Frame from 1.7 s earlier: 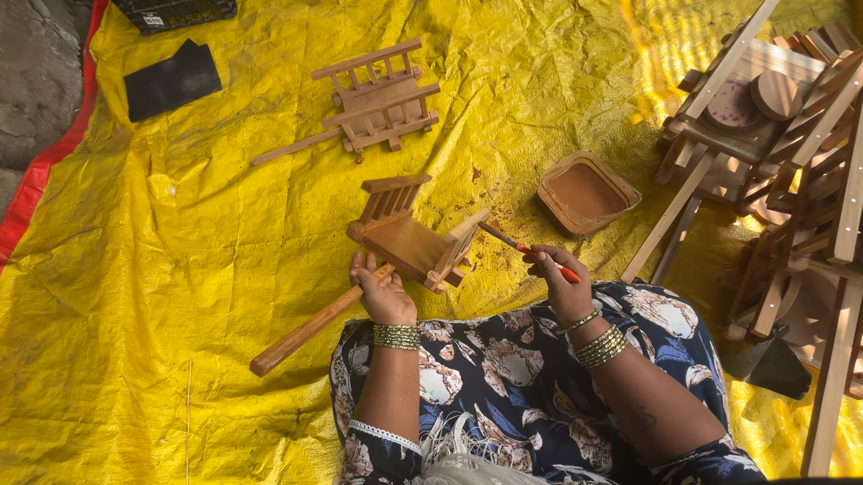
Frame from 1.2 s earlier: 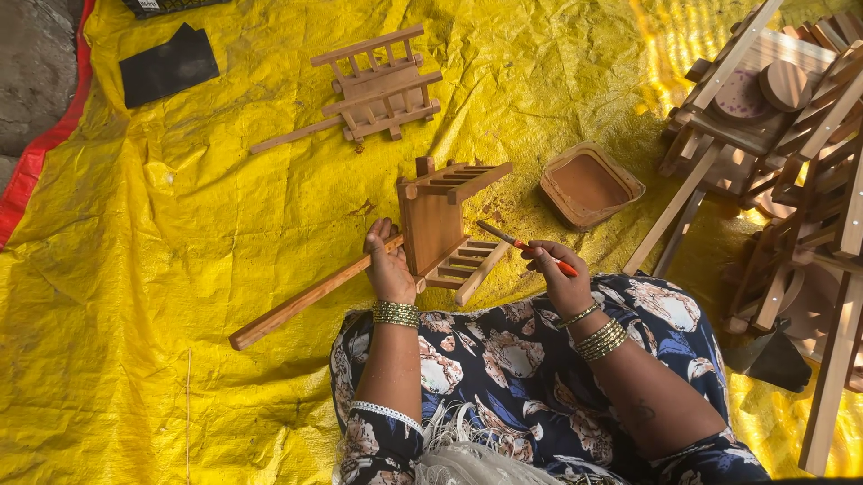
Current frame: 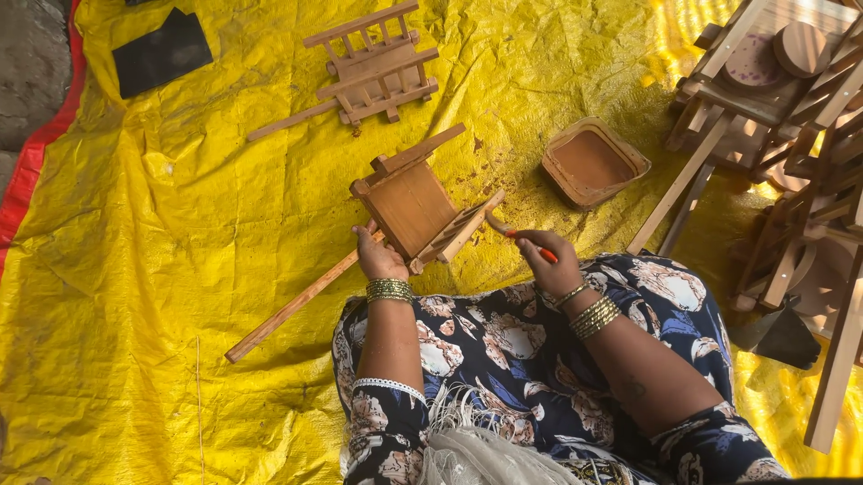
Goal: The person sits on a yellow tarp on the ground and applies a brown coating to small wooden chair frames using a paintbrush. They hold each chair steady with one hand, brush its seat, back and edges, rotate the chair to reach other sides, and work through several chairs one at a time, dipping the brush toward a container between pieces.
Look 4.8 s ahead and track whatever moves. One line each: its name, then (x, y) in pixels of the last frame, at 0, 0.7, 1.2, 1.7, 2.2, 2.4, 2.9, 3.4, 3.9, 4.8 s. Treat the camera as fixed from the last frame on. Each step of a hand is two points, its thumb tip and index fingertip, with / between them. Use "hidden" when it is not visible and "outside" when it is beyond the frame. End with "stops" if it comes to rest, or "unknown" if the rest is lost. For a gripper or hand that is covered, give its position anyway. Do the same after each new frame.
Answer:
paintbrush with orange-red handle: (519, 237) (508, 218) (542, 183) (523, 209) (539, 186) (521, 202) (509, 217) (509, 222) (523, 204) (502, 215)
left hand: (350, 224)/(374, 211) (352, 228)/(374, 217) (354, 231)/(374, 222) (354, 228)/(374, 218) (358, 225)/(377, 216) (358, 227)/(377, 217) (356, 226)/(376, 215) (356, 227)/(375, 216) (353, 228)/(372, 216) (369, 203)/(390, 196)
right hand: (522, 242)/(515, 235) (518, 193)/(511, 209) (538, 167)/(541, 175) (534, 188)/(527, 200) (538, 174)/(537, 179) (517, 196)/(517, 200) (518, 200)/(510, 210) (504, 213)/(503, 218) (525, 191)/(522, 199) (502, 220)/(498, 213)

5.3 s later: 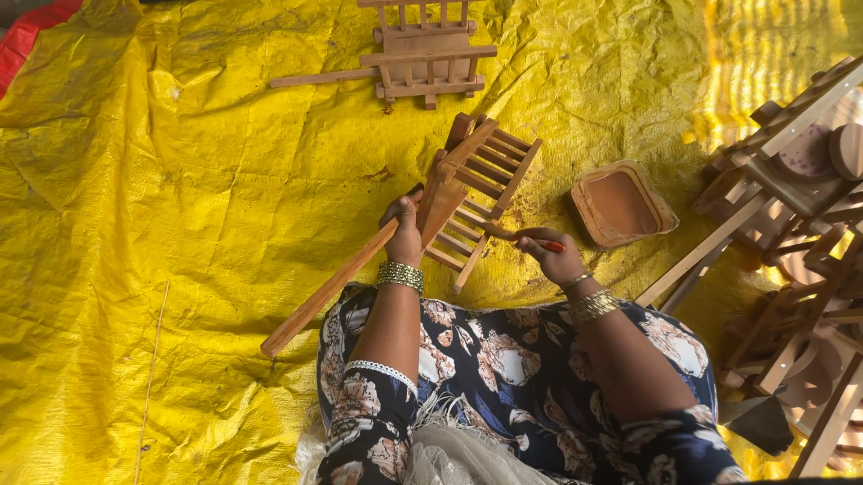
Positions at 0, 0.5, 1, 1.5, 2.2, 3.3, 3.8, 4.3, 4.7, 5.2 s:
small wooden cart frame with slatted sides and long pole: (446, 197) (446, 197) (446, 197) (446, 198) (447, 199) (452, 199) (450, 199) (446, 201) (424, 194) (419, 206)
paintbrush with orange-red handle: (520, 238) (533, 241) (531, 268) (532, 260) (526, 260) (510, 231) (500, 230) (494, 234) (534, 224) (515, 251)
left hand: (406, 189)/(420, 185) (406, 190)/(420, 185) (406, 193)/(421, 188) (405, 194)/(420, 190) (405, 194)/(420, 190) (416, 195)/(429, 192) (412, 197)/(424, 194) (404, 200)/(419, 197) (350, 206)/(383, 197) (346, 215)/(377, 217)
right hand: (515, 237)/(509, 232) (528, 247)/(524, 240) (546, 269)/(531, 267) (548, 249)/(536, 255) (536, 257)/(525, 257) (509, 223)/(503, 225) (501, 231)/(505, 226) (488, 235)/(484, 231) (551, 232)/(531, 225) (520, 260)/(508, 250)

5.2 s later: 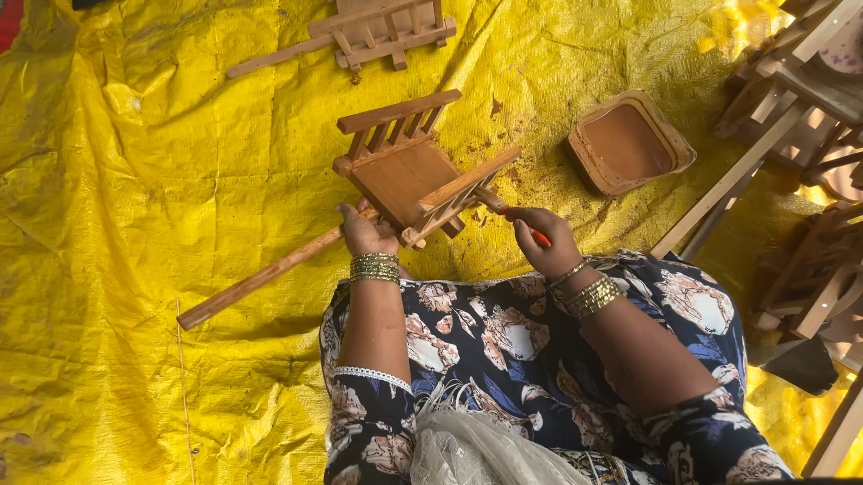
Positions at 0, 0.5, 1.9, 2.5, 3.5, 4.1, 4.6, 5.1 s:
paintbrush with orange-red handle: (512, 217) (503, 221) (487, 242) (491, 236) (498, 251) (480, 239) (477, 233) (473, 237)
right hand: (519, 226)/(505, 216) (506, 227)/(493, 219) (497, 253)/(484, 242) (499, 243)/(487, 238) (506, 268)/(494, 251) (488, 246)/(474, 236) (484, 241)/(470, 231) (480, 241)/(467, 237)

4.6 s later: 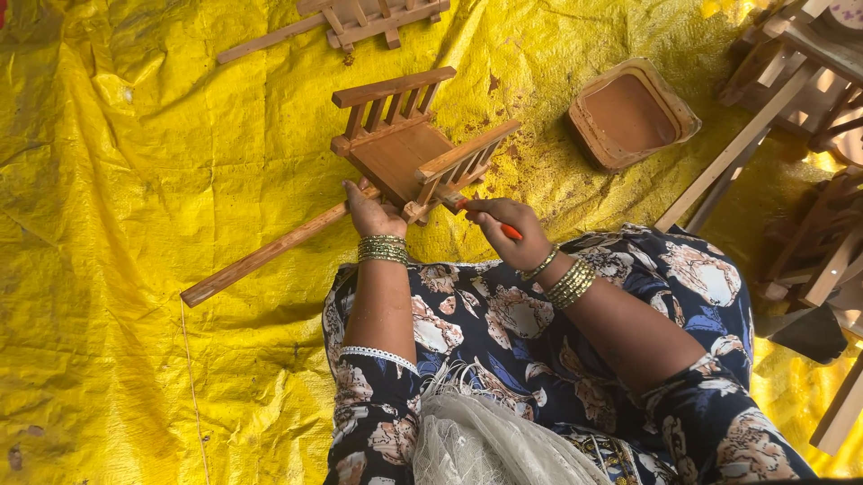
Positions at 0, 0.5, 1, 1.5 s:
paintbrush with orange-red handle: (477, 213) (474, 217) (453, 230) (457, 226)
right hand: (485, 220)/(471, 211) (480, 220)/(468, 217) (471, 240)/(457, 231) (473, 234)/(459, 226)

